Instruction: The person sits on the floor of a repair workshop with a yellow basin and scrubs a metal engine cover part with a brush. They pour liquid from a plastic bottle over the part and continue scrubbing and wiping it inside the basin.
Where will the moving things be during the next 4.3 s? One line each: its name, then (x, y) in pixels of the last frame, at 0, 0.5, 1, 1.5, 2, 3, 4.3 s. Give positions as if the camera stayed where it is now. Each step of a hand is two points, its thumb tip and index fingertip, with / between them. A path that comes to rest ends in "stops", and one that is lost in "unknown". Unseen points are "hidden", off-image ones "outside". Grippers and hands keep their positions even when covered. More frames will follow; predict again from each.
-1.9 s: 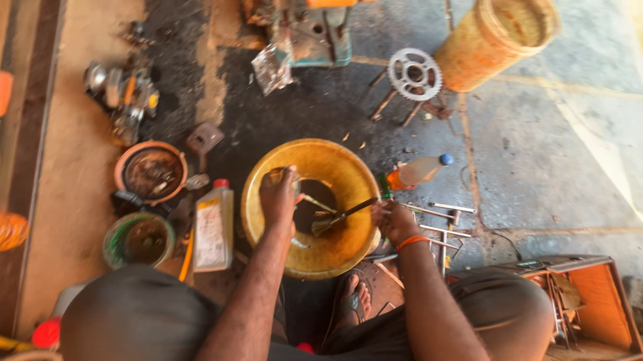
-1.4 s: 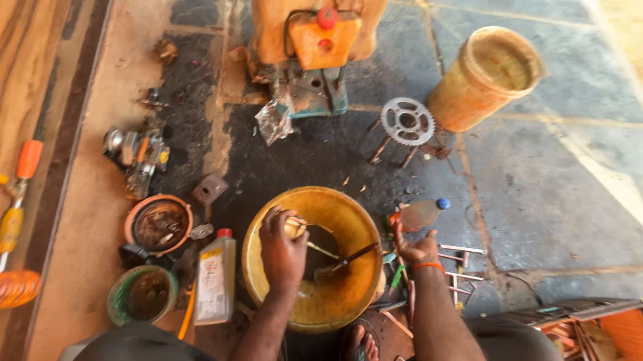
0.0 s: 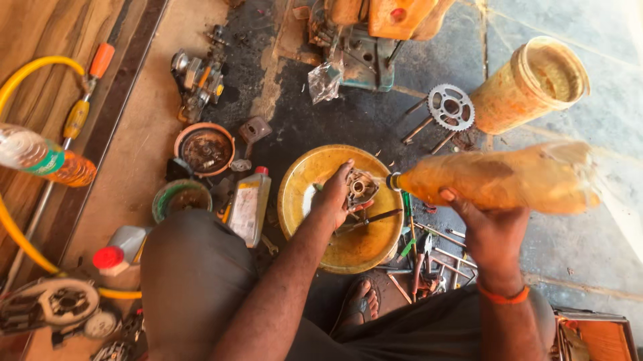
plastic bottle with blue cap: (497, 180) (490, 201) (514, 206) (508, 203) (518, 200) (513, 200) (525, 202)
small metal engine housing: (360, 188) (359, 190) (355, 186) (349, 196) (354, 198) (359, 192) (366, 190)
left hand: (350, 161)/(364, 172) (356, 166)/(372, 171) (356, 169)/(369, 164) (353, 172)/(354, 185) (349, 172)/(353, 187) (350, 181)/(351, 184) (358, 176)/(364, 188)
right hand: (447, 195)/(468, 168) (441, 209)/(473, 182) (459, 211)/(489, 189) (463, 211)/(494, 189) (465, 208)/(487, 190) (470, 203)/(496, 186) (504, 210)/(534, 191)

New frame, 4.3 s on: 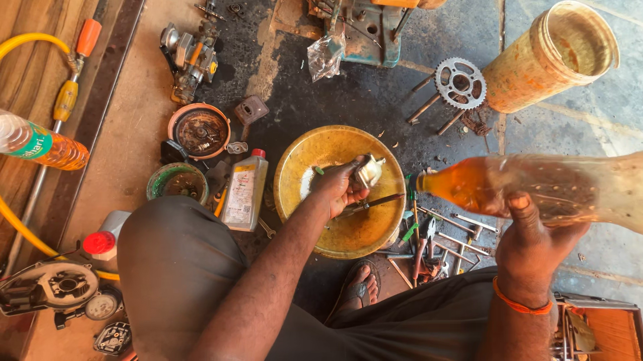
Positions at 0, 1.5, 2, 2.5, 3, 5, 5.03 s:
plastic bottle with blue cap: (537, 189) (524, 191) (544, 190) (528, 184) (535, 176) hidden hidden
left hand: (360, 158)/(366, 170) (362, 165)/(375, 185) (357, 166)/(373, 180) (353, 161)/(371, 177) (369, 183)/(357, 164) (257, 152)/(251, 112) (216, 171)/(211, 126)
right hand: (514, 196)/(549, 175) (485, 202)/(521, 171) (500, 192)/(543, 167) (496, 193)/(524, 171) (532, 174)/(532, 163) (246, 198)/(247, 182) (245, 202)/(245, 185)

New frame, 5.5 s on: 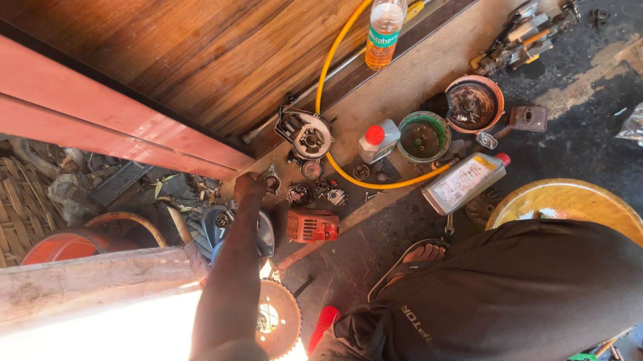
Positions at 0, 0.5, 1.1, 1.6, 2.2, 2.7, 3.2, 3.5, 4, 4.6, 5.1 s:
yellow plastic basin: (568, 209) (568, 209) (606, 274) outside (587, 233) (559, 244) (572, 276) stops
black-handled brush: (591, 306) (591, 306) (591, 306) (591, 306) (591, 306) (591, 306) (591, 306) (591, 306) (591, 306) (591, 306) (573, 289)
small metal engine housing: (269, 183) hidden hidden (304, 182) stops
dark metal engine cover: hidden hidden hidden (544, 325) (604, 353) outside outside outside outside outside outside
left hand: (272, 175)/(261, 169) (267, 172)/(254, 165) (548, 83)/(538, 58) outside/(627, 198) (544, 213)/(522, 203) (503, 236)/(499, 229) (593, 239)/(570, 209) outside outside outside outside
right hand: (503, 225)/(508, 210) outside (553, 315)/(535, 316) (571, 317)/(583, 339) (621, 331)/(597, 342) outside outside outside (642, 314)/outside (614, 286)/(641, 255) (620, 297)/(601, 290)

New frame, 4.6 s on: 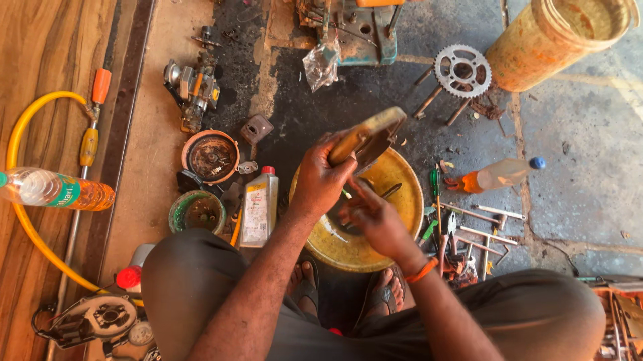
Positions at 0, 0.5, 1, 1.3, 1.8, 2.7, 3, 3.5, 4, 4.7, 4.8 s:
black-handled brush: (385, 196) (367, 209) (380, 200) (385, 187) (362, 218) (366, 220) (363, 217) (382, 209) (377, 220) (389, 191) (396, 193)
dark metal engine cover: (367, 140) (342, 135) (337, 156) (337, 156) (344, 154) (360, 178) (362, 168) (377, 152) (380, 156) (372, 149) (373, 148)
left hand: (354, 159)/(360, 132) (338, 142)/(337, 133) (331, 144)/(333, 151) (332, 141)/(334, 149) (340, 139)/(341, 149) (348, 150)/(362, 162) (347, 139)/(360, 153) (368, 143)/(368, 149) (383, 152)/(372, 147) (383, 147)/(370, 135) (378, 149)/(368, 138)
right hand: (353, 207)/(348, 174) (386, 189)/(381, 191) (355, 202)/(378, 205) (372, 197)/(376, 194) (355, 217)/(354, 208) (360, 207)/(344, 187) (354, 209)/(344, 192) (382, 196)/(371, 184) (379, 202)/(371, 187) (358, 201)/(355, 186) (361, 207)/(356, 195)

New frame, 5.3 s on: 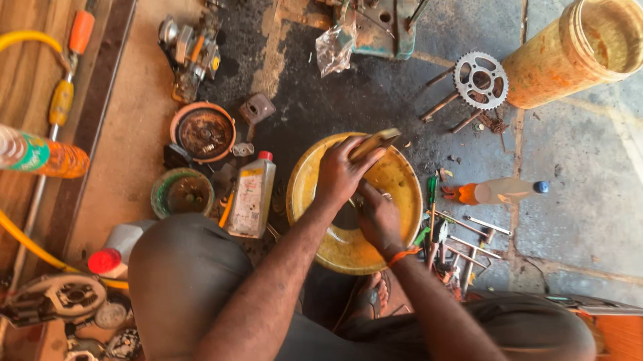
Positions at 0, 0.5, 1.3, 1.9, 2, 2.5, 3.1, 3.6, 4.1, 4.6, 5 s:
black-handled brush: (370, 204) (357, 226) (362, 193) (378, 188) (378, 194) (397, 193) (392, 186) (412, 200) (399, 231) (464, 189) (420, 198)
dark metal engine cover: (374, 150) (359, 141) (373, 151) (378, 152) (386, 159) (385, 159) (389, 165) (386, 208) (383, 194) (369, 199) (350, 230)
left hand: (384, 154)/(371, 141) (356, 133)/(352, 129) (332, 125)/(369, 133) (344, 132)/(371, 133) (356, 133)/(372, 138) (362, 142)/(374, 148) (373, 147)/(381, 159) (384, 162)/(395, 176) (382, 158)/(386, 172) (364, 158)/(361, 172) (385, 182)/(364, 189)
right hand: (358, 200)/(356, 182) (343, 217)/(343, 207) (353, 188)/(351, 177) (371, 191)/(361, 175) (373, 195)/(364, 186) (373, 189)/(371, 182) (390, 187)/(382, 179) (401, 189)/(398, 173) (399, 210)/(384, 187) (433, 176)/(427, 169) (379, 203)/(375, 196)

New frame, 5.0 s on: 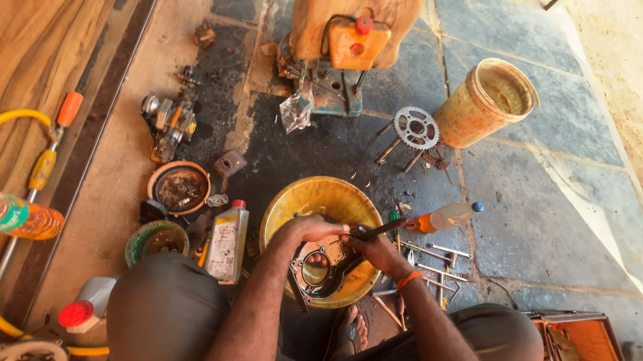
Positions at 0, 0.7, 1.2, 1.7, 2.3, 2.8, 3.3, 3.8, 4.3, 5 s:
black-handled brush: (380, 230) (372, 238) (327, 260) (352, 250) (362, 270) (355, 264) (389, 232) (376, 225) (364, 234) (382, 227)
dark metal engine cover: (321, 267) (330, 196) (315, 189) (333, 195) (344, 198) (340, 191) (337, 196) (340, 196) (340, 194) (349, 193)
left hand: (348, 219)/(331, 228) (328, 194)/(326, 182) (319, 186)/(315, 187) (343, 189)/(332, 199) (353, 194)/(339, 202) (347, 186)/(337, 192) (323, 188)/(330, 184) (319, 184)/(329, 181) (327, 183)/(333, 179) (343, 189)/(341, 189)
right hand: (344, 238)/(341, 232) (340, 224)/(331, 226) (317, 254)/(317, 248) (347, 238)/(340, 222) (365, 242)/(353, 226) (349, 248)/(343, 229) (347, 223)/(345, 215) (346, 219)/(342, 210) (348, 231)/(341, 215) (349, 233)/(343, 222)

